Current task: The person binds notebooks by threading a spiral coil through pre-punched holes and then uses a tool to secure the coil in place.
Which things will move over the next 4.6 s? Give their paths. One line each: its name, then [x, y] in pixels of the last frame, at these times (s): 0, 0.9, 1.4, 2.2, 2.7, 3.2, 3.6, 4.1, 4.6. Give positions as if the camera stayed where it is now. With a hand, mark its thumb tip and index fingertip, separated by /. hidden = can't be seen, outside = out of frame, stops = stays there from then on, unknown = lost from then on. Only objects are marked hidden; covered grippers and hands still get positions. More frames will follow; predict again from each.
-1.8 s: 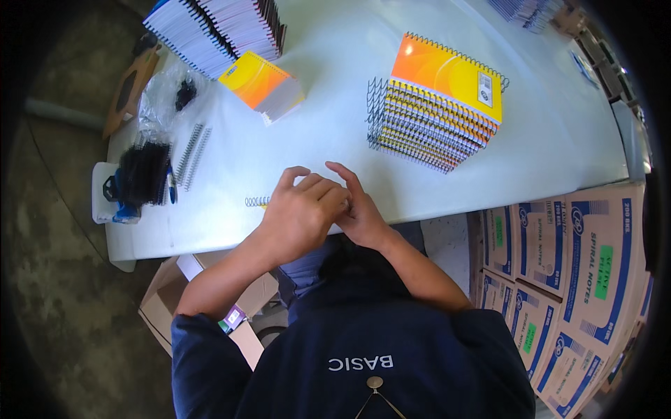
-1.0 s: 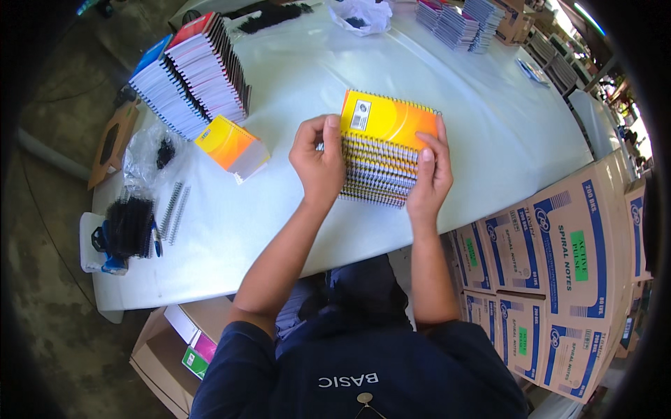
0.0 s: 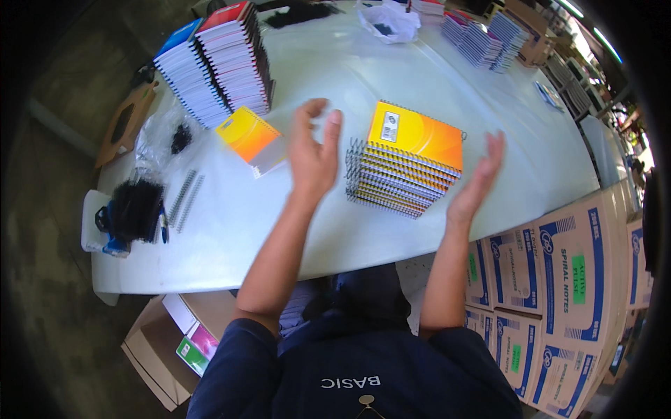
yellow-orange notebook: [247, 133] [324, 220] [323, 219] [308, 238] [295, 267] [298, 268] [293, 283] [283, 261] [285, 260]
black spiral coil: [190, 203] [219, 198] [254, 231] [258, 214] [243, 248] [257, 249] [246, 274] [274, 255] [269, 260]
left hand: [333, 115]/[323, 103] [224, 189]/[223, 190] [274, 201]/[274, 228] [304, 252]/[283, 208] [290, 287]/[238, 242] [315, 316]/[300, 271] [311, 317]/[284, 280] [327, 318]/[312, 275] [306, 269]/[309, 256]
right hand: [487, 161]/[498, 136] [337, 225]/[328, 212] [336, 222]/[326, 210] [322, 241]/[312, 227] [316, 267]/[296, 255] [317, 270]/[303, 256] [303, 276]/[288, 262] [297, 274]/[286, 257] [298, 264]/[289, 246]

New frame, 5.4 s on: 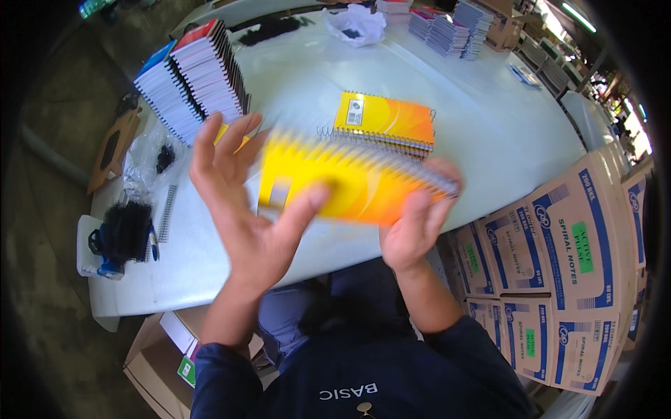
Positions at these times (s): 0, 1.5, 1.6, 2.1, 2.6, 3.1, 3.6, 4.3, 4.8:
yellow-orange notebook: [354, 183] [382, 115] stops
yellow-orange notebook: [231, 138] [303, 216] [313, 218] [316, 229] [314, 222] [314, 222] [310, 227] [305, 243] [289, 266]
black spiral coil: [362, 155] [384, 95] stops
black spiral coil: [167, 214] [167, 214] [167, 214] [179, 195] [239, 240] [240, 243] [232, 230] [229, 248] [225, 259]
left hand: [325, 189]/[231, 118] [310, 254]/[306, 231] [230, 206]/[223, 190] [186, 191]/[183, 193] [255, 222]/[255, 238] [256, 212]/[258, 238] [266, 220]/[262, 214] [264, 237]/[256, 227] [282, 282]/[236, 239]
right hand: [415, 202]/[425, 160] [310, 218]/[306, 211] [316, 219]/[309, 205] [319, 235]/[307, 220] [319, 227]/[308, 213] [319, 229]/[309, 216] [317, 231]/[307, 222] [307, 248]/[297, 238] [299, 269]/[286, 258]

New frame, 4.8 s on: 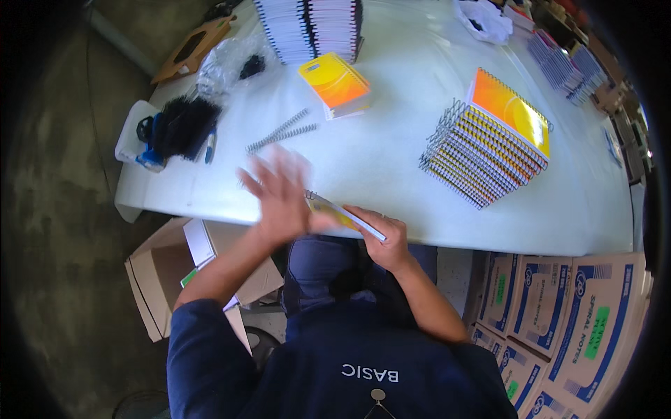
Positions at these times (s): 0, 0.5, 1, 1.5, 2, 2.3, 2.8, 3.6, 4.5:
yellow-orange notebook: [346, 218] [349, 219] [342, 225] [356, 215] [352, 214] [345, 223] [360, 210] [344, 197] [348, 191]
black spiral coil: [288, 186] [308, 187] [306, 202] [297, 182] [306, 181] [295, 191] [313, 182] [337, 186] [334, 183]
left hand: [336, 232]/[306, 170] [342, 283]/[341, 230] [347, 245]/[310, 183] [352, 234]/[319, 177] [357, 238]/[322, 171] [352, 243]/[322, 174] [363, 252]/[353, 195] [368, 274]/[367, 207] [370, 203]/[372, 191]
right hand: [359, 226]/[352, 209] [362, 221]/[351, 203] [347, 228]/[337, 210] [358, 224]/[355, 207] [352, 217]/[348, 202] [350, 222]/[342, 204] [358, 214]/[353, 197] [352, 213]/[346, 189] [357, 201]/[355, 193]

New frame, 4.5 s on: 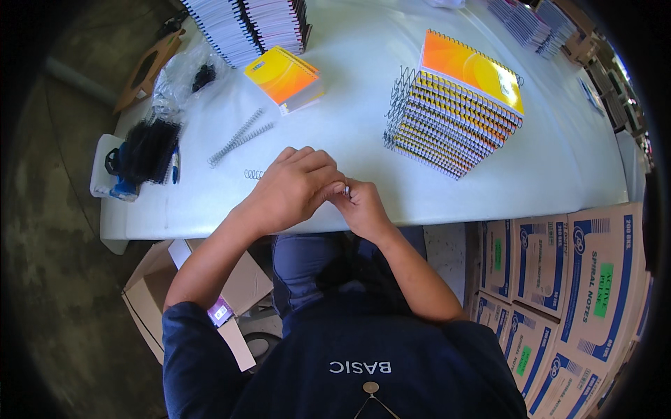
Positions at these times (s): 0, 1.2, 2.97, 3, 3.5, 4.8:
yellow-orange notebook: [315, 184] [479, 68] [471, 70] stops
yellow-orange notebook: [281, 74] [281, 74] [350, 176] [350, 175] [350, 174] [345, 185]
black spiral coil: [297, 180] [465, 88] [461, 83] stops
black spiral coil: [238, 135] [238, 135] [228, 129] [228, 129] [266, 174] [259, 179]
left hand: [337, 194]/[337, 181] [415, 56]/[402, 58] [239, 131]/[229, 130] [236, 129]/[228, 129] [293, 156]/[289, 169] [319, 172]/[309, 136]
right hand: [326, 194]/[323, 185] [511, 108]/[517, 90] [359, 181]/[350, 164] [359, 181]/[350, 164] [362, 179]/[351, 163] [355, 193]/[346, 176]

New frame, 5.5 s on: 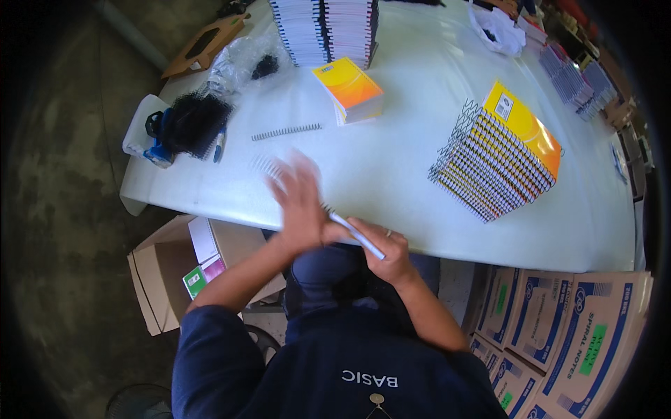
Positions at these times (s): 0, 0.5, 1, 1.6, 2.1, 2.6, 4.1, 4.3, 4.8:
yellow-orange notebook: [352, 231] [351, 238] [361, 224] [360, 216] [345, 223] [337, 214] [347, 214] [344, 214] [577, 163]
black spiral coil: [294, 183] [301, 207] [329, 197] [339, 197] [329, 199] [333, 222] [341, 202] [338, 201] [565, 148]
left hand: [348, 252]/[319, 189] [349, 266]/[338, 207] [364, 295]/[374, 241] [379, 286]/[383, 224] [385, 172]/[386, 125] [396, 251]/[386, 164] [380, 223]/[389, 212] [377, 221]/[382, 208] [530, 122]/[539, 76]
right hand: [368, 237]/[354, 222] [363, 243]/[350, 226] [363, 229]/[361, 207] [354, 231]/[374, 181] [356, 226]/[351, 211] [355, 228]/[346, 209] [360, 220]/[359, 213] [360, 219]/[359, 213] [596, 214]/[604, 186]

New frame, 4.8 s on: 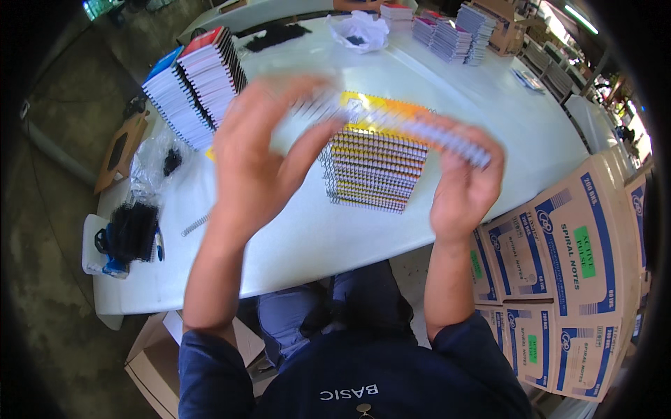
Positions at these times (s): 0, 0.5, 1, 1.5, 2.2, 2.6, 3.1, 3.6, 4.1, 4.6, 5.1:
yellow-orange notebook: [404, 128] [394, 114] [377, 115] [382, 116] stops
yellow-orange notebook: [232, 157] [232, 157] [232, 157] [280, 212] [303, 224] [305, 219] [305, 220] [304, 229] [303, 239] [289, 268] [284, 282]
black spiral coil: [393, 120] [399, 97] [387, 97] stops
black spiral coil: [201, 221] [201, 221] [201, 221] [201, 221] [206, 218] [241, 231] [240, 225] [227, 229] [230, 244] [226, 239] [229, 266]
left hand: [338, 126]/[319, 86] [393, 129]/[385, 107] [317, 99]/[316, 108] [292, 235]/[292, 213] [218, 212]/[211, 204] [257, 217]/[255, 225] [255, 211]/[253, 220] [267, 222]/[266, 206] [282, 237]/[264, 200] [310, 316]/[271, 264] [289, 296]/[241, 254]
right hand: [454, 157]/[452, 125] [443, 125]/[446, 111] [425, 129]/[432, 114] [306, 219]/[306, 207] [310, 229]/[301, 216] [312, 223]/[303, 210] [312, 224]/[302, 212] [310, 232]/[300, 220] [310, 242]/[298, 231] [302, 268]/[286, 256] [291, 277]/[271, 270]

